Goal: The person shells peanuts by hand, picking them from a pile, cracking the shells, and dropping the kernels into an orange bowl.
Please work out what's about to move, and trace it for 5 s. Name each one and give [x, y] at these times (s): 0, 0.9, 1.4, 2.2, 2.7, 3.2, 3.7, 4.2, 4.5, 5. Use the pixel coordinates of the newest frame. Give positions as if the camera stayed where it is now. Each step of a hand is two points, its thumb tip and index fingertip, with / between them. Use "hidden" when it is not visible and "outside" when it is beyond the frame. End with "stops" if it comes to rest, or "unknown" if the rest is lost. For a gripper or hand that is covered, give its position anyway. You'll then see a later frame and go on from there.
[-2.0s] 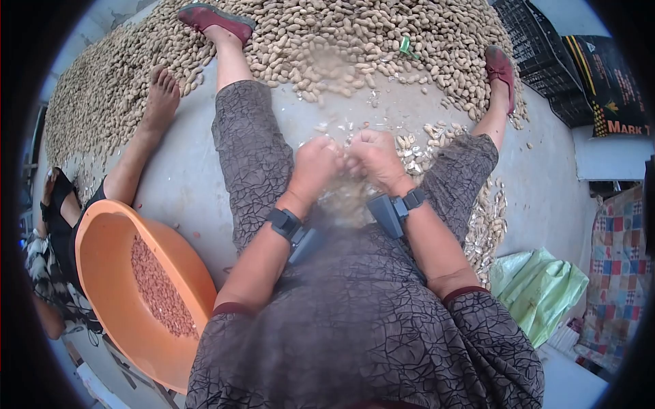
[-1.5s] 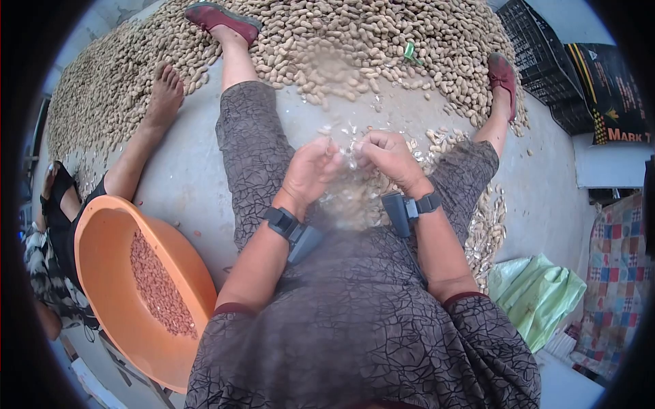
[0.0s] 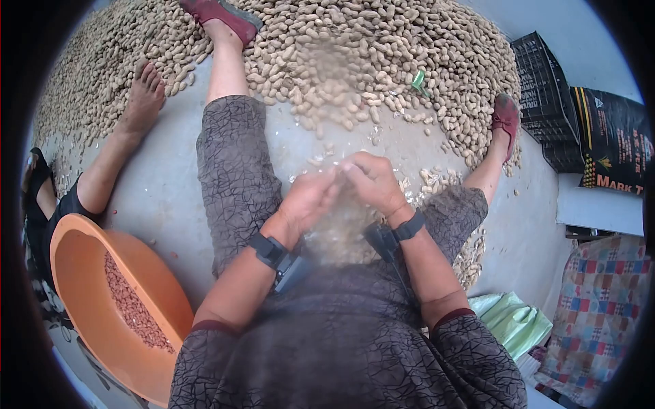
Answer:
peanut pod: hidden [357, 141] [346, 188] [349, 204] [349, 207] [348, 202] [338, 208] [343, 206] [345, 207] [343, 191]
left hand: [333, 173]/[343, 177] [324, 162]/[340, 172] [337, 189]/[343, 191] [348, 214]/[353, 206] [348, 217]/[348, 214] [338, 203]/[345, 207] [330, 193]/[335, 203] [336, 201]/[343, 203] [342, 208]/[347, 210] [330, 194]/[337, 194]
right hand: [346, 171]/[344, 169] [361, 146]/[364, 144] [353, 188]/[350, 177] [351, 203]/[353, 204] [350, 206]/[353, 209] [352, 203]/[351, 204] [340, 216]/[350, 211] [347, 203]/[347, 197] [346, 209]/[349, 199] [356, 193]/[357, 184]

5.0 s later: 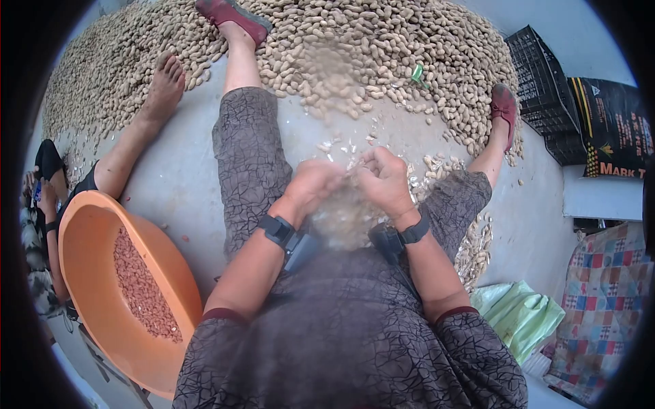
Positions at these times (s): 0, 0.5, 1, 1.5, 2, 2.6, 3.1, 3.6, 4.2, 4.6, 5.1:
peanut pod: hidden [357, 116] [349, 121] [344, 152] [355, 167] [355, 172] [353, 170] [352, 168] [351, 170] [343, 171] [346, 169]
left hand: [338, 171]/[344, 172] [330, 152]/[338, 155] [326, 143]/[336, 145] [336, 155]/[344, 159] [345, 172]/[358, 163] [354, 183]/[365, 170] [350, 181]/[364, 168] [346, 170]/[355, 160] [349, 172]/[357, 164] [334, 163]/[347, 163] [328, 157]/[341, 168]
right hand: [361, 167]/[362, 161] [358, 120]/[362, 113] [350, 125]/[352, 127] [349, 156]/[346, 156] [355, 175]/[340, 171] [356, 176]/[341, 175] [353, 176]/[338, 172] [360, 170]/[353, 174] [355, 170]/[348, 176] [351, 171]/[348, 177] [352, 175]/[356, 170]

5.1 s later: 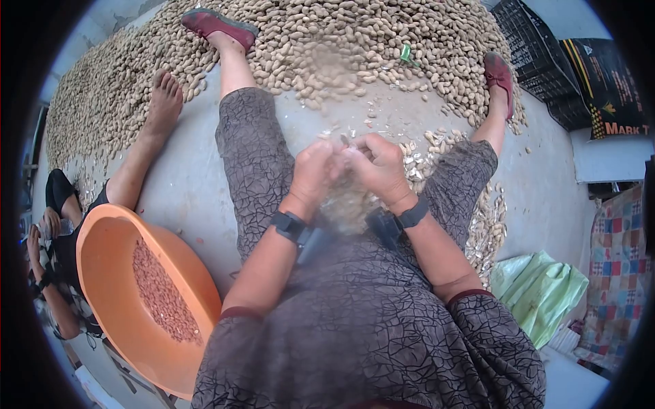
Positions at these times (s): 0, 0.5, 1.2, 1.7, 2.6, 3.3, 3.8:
peanut pod: hidden hidden hidden hidden [340, 96] [329, 123] [345, 127]
left hand: [325, 140]/[339, 149] [341, 145]/[350, 157] [290, 132]/[301, 136] [287, 128]/[299, 131] [320, 137]/[326, 139] [317, 126]/[326, 125] [273, 114]/[288, 119]
right hand: [348, 152]/[353, 148] [353, 147]/[352, 152] [338, 156]/[342, 154] [342, 158]/[340, 157] [340, 102]/[345, 98] [327, 122]/[332, 126] [350, 122]/[347, 125]

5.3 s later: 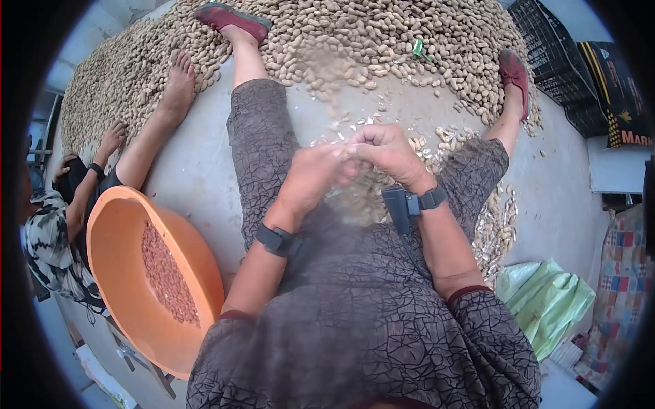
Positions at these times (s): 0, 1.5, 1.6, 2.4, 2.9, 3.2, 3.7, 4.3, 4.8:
peanut pod: [349, 149] [347, 137] [348, 135] [348, 134] [343, 139] [337, 143] [343, 145] [343, 144] [353, 136]
left hand: [343, 152]/[354, 153] [342, 144]/[356, 135] [344, 139]/[356, 132] [339, 138]/[353, 133] [333, 138]/[345, 134] [330, 133]/[339, 131] [336, 134]/[345, 136] [336, 130]/[354, 133] [344, 138]/[357, 137]
right hand: [352, 148]/[352, 151] [348, 132]/[337, 144] [353, 129]/[341, 140] [351, 135]/[344, 140] [344, 141]/[344, 147] [338, 145]/[338, 145] [340, 151]/[343, 144] [343, 148]/[343, 140] [353, 134]/[350, 140]

